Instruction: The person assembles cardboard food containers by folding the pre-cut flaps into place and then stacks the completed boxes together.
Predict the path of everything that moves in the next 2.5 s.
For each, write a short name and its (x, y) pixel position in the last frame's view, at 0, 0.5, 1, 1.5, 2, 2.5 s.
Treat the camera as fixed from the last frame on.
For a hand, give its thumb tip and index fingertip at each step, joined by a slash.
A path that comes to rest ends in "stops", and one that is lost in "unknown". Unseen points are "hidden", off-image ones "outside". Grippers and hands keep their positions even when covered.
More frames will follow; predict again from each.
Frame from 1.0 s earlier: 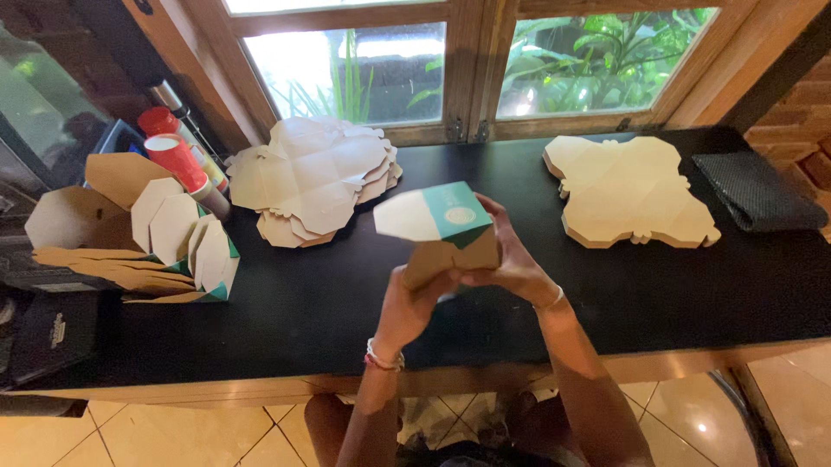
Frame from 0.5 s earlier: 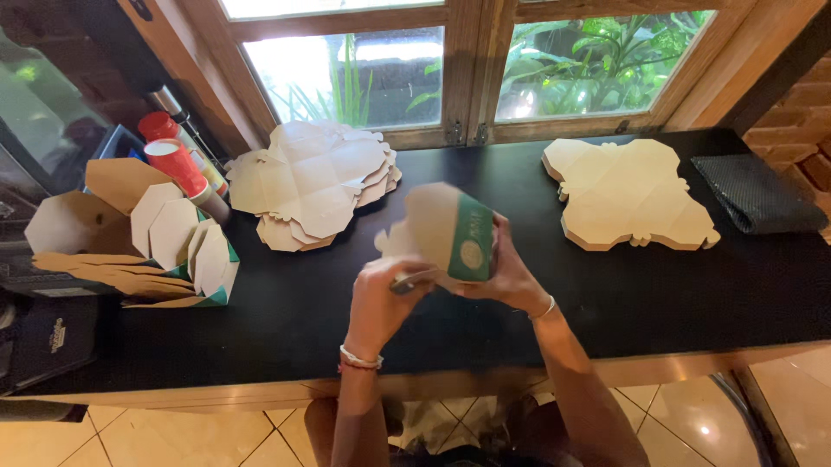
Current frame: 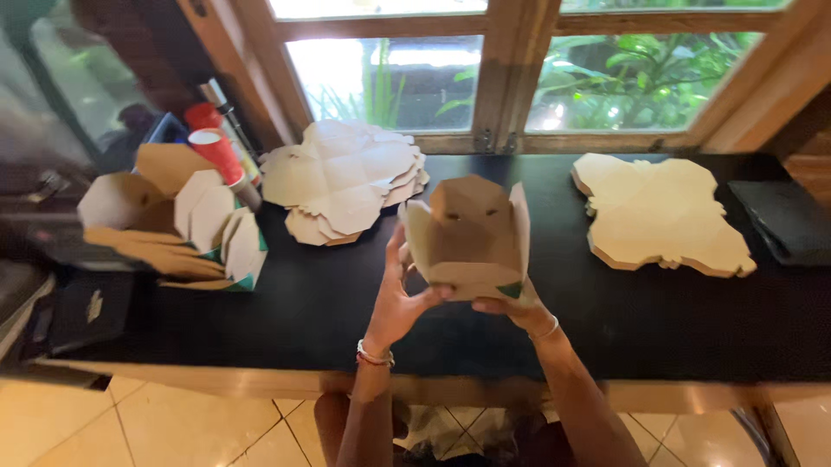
teal and brown cardboard food box: (467, 241) (443, 245) (45, 131) (53, 152) (103, 174) (113, 179)
left hand: (464, 299)/(401, 221) (468, 291)/(364, 236) (162, 158)/outside (146, 178)/outside (184, 208)/(23, 190) (166, 203)/(18, 181)
right hand: (469, 305)/(491, 239) (443, 291)/(494, 241) (469, 304)/(492, 256) (464, 304)/(483, 258) stops

